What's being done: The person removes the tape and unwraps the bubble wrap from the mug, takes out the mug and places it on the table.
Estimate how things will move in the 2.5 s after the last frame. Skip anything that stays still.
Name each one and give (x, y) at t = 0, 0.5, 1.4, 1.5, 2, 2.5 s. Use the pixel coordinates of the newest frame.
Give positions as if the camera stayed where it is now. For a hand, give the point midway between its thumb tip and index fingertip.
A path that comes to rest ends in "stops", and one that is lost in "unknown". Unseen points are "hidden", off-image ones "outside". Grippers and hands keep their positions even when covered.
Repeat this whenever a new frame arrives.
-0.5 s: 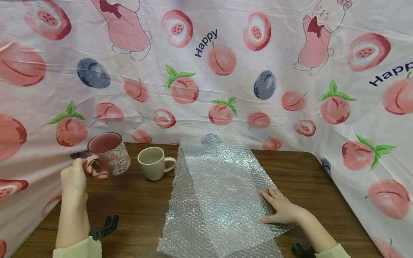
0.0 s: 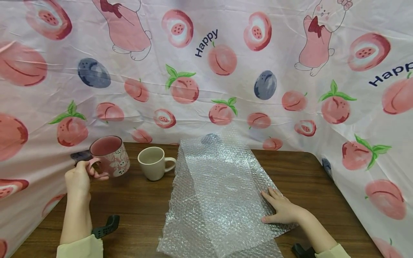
pink bunny mug: (111, 157) (113, 161) (117, 165) stops
left hand: (84, 167) (90, 168) (94, 173) stops

